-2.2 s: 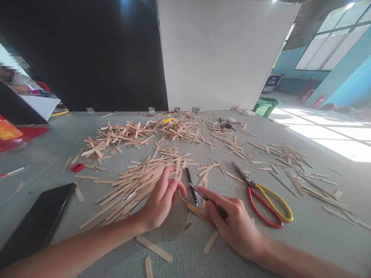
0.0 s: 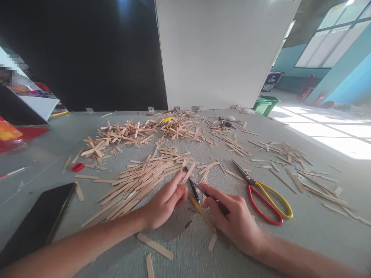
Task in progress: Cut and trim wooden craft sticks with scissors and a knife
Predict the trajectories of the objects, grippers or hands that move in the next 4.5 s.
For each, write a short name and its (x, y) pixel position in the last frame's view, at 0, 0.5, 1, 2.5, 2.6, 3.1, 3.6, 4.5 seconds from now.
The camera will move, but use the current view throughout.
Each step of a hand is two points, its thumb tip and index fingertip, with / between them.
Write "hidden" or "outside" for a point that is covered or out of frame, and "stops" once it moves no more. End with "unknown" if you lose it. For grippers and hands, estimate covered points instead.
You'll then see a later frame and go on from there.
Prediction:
right hand: (209, 200)/(197, 186) (208, 202)/(196, 186) (208, 203)/(196, 187) (207, 199)/(195, 187) (206, 199)/(194, 188) (207, 197)/(197, 186) (207, 198)/(196, 186) (207, 211)/(193, 190)

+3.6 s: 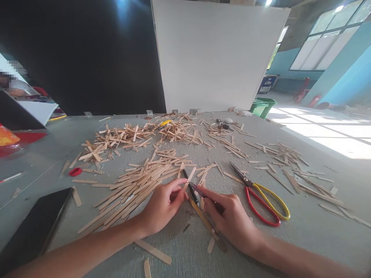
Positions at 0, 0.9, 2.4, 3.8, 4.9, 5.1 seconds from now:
short wooden craft stick: (190, 178) (186, 180) (185, 181) (199, 200) stops
slim dark red craft knife: (208, 199) (202, 204) (203, 205) (210, 190) stops
left hand: (188, 190)/(191, 183) (190, 193)/(194, 188) (181, 182)/(175, 198) (191, 198)/(189, 204) stops
right hand: (205, 201)/(194, 189) (205, 214)/(191, 193) (214, 208)/(196, 189) (205, 199)/(205, 207) stops

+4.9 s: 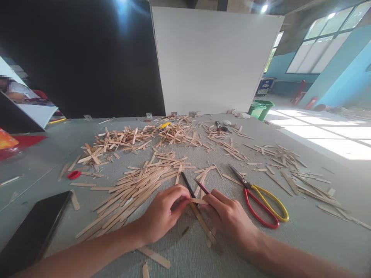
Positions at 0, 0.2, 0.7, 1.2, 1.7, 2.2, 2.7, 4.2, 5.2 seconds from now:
short wooden craft stick: (198, 201) (198, 202) (197, 200) (178, 185) (183, 178) (187, 181) (191, 184) (189, 185) (193, 187)
slim dark red craft knife: (208, 193) (208, 193) (208, 193) (209, 191) (206, 207) (206, 205) (207, 210) (208, 201) (207, 200)
left hand: (188, 199)/(190, 205) (188, 199)/(190, 206) (187, 199)/(190, 205) (185, 187)/(187, 191) (189, 190)/(187, 184) (186, 193)/(190, 187) (185, 198)/(193, 183) (185, 194)/(191, 186) (184, 197)/(194, 187)
right hand: (204, 203)/(204, 211) (204, 203)/(204, 211) (205, 201)/(204, 210) (211, 202)/(198, 188) (206, 211)/(194, 192) (207, 211)/(194, 192) (206, 212)/(192, 195) (204, 201)/(192, 199) (205, 201)/(194, 197)

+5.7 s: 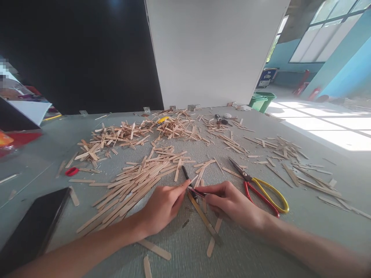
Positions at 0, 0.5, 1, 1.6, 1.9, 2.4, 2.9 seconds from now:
short wooden craft stick: (192, 181) (192, 181) (193, 182) (192, 177) (179, 172) (180, 170) (179, 168)
slim dark red craft knife: (205, 195) (206, 200) (206, 202) (202, 206) (206, 197) (206, 200) (205, 193)
left hand: (184, 192)/(193, 181) (184, 192)/(192, 182) (185, 191)/(193, 182) (184, 190)/(191, 177) (178, 182)/(179, 163) (179, 178)/(179, 163) (179, 177)/(179, 165)
right hand: (201, 198)/(192, 193) (202, 203)/(191, 192) (202, 205)/(188, 198) (201, 208)/(186, 196) (202, 198)/(192, 188) (201, 200)/(194, 189) (202, 196)/(196, 182)

